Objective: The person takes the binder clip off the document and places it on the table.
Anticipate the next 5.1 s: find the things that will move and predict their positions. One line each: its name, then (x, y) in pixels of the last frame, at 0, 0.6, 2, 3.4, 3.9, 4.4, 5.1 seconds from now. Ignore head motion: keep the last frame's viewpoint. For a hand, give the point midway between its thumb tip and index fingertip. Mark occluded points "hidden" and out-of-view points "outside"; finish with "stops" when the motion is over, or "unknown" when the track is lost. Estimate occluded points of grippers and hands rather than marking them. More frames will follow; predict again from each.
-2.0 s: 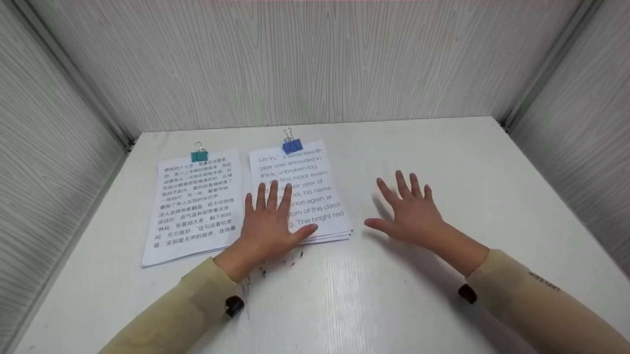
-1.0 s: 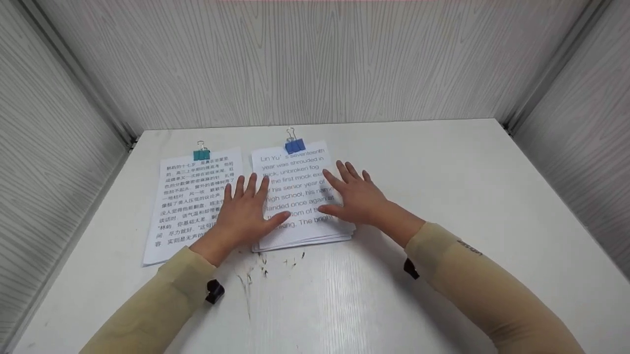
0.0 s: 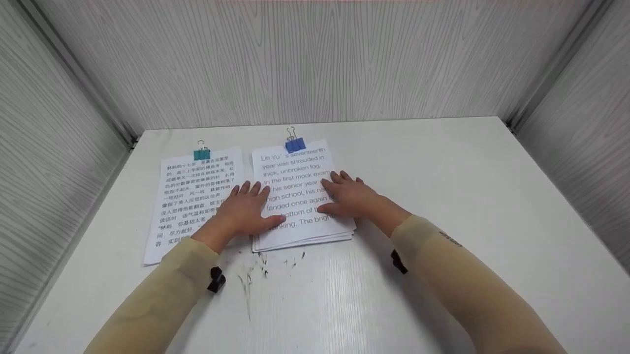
paper stack with English text: (300, 193) (314, 201) (338, 222) (352, 244) stops
blue binder clip: (295, 145) (308, 149) (335, 166) (349, 181) stops
left hand: (272, 197) (284, 204) unknown
right hand: (316, 189) (330, 198) (359, 223) (375, 246) stops

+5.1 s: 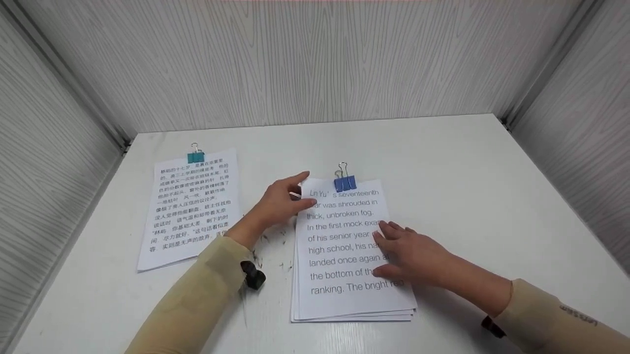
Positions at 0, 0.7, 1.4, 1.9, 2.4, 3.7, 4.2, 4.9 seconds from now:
paper stack with English text: (348, 247) (349, 247) (349, 246) (350, 246) (351, 251) (361, 258) stops
blue binder clip: (345, 182) (345, 182) (346, 181) (347, 177) (353, 179) (370, 183) (371, 186) (392, 159)
left hand: (309, 181) (314, 189) (315, 189) (314, 188) (318, 193) (332, 198) stops

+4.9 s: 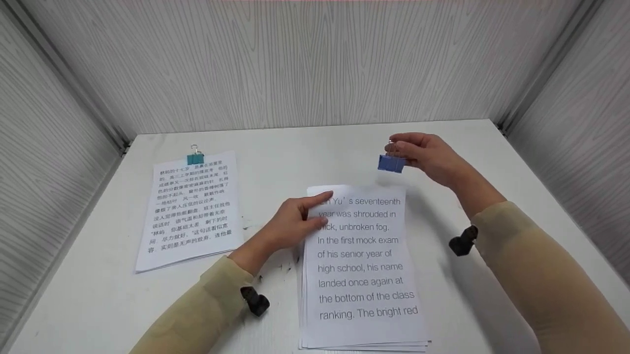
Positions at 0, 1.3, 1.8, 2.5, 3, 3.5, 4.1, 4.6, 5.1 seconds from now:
paper stack with English text: (361, 262) (359, 260) (359, 260) (355, 253) (356, 254) (356, 256) (357, 255) (363, 241) (376, 227)
blue binder clip: (391, 162) (470, 190) (465, 187) stops
left hand: (327, 202) (324, 202) (325, 202) (320, 199) (313, 198) (320, 241) (322, 272) (330, 256) (347, 241)
right hand: (388, 138) (470, 170) (472, 169) (460, 156) (402, 197) (378, 253) (383, 269) (392, 258) (403, 243)

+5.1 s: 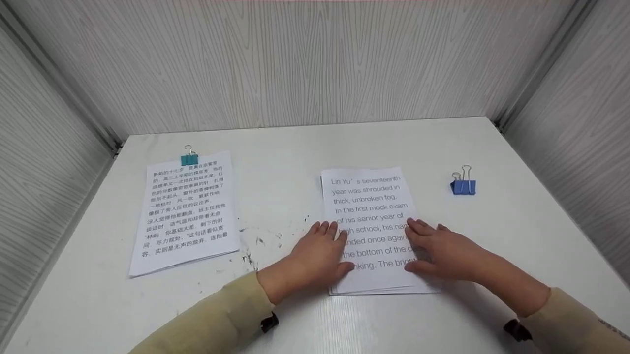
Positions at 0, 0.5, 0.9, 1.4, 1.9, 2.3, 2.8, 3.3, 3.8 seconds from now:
paper stack with English text: (374, 227) (384, 218) (390, 214) (395, 208) (396, 202) (398, 198) stops
left hand: (345, 241) (357, 231) (362, 226) unknown
right hand: (402, 243) (409, 233) unknown

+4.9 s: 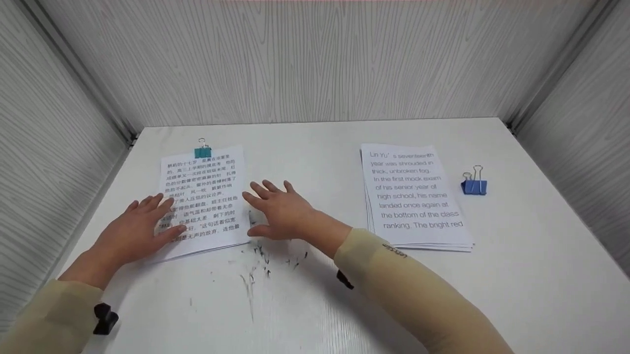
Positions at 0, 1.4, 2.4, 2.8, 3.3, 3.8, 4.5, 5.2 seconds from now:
Chinese-text paper stack with teal clip: (200, 202) (237, 204) (284, 213) (294, 219) (305, 225) (312, 231) stops
left hand: (176, 210) (213, 222) (258, 232) (268, 238) (278, 244) (285, 250) (278, 192) (273, 169)
right hand: (242, 209) (281, 228) (326, 240) (337, 248) (348, 259) (357, 266) stops

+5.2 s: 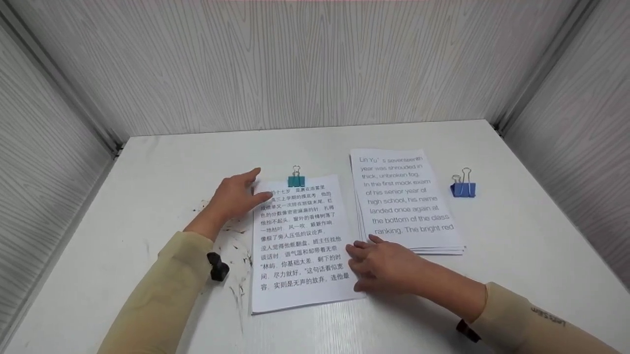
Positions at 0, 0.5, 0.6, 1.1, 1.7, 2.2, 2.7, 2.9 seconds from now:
left hand: (262, 177) (263, 179) (263, 179) (270, 175) (279, 179) stops
right hand: (349, 273) (350, 275) (350, 274) (348, 272) (349, 273) (352, 275) (345, 258) (345, 222)

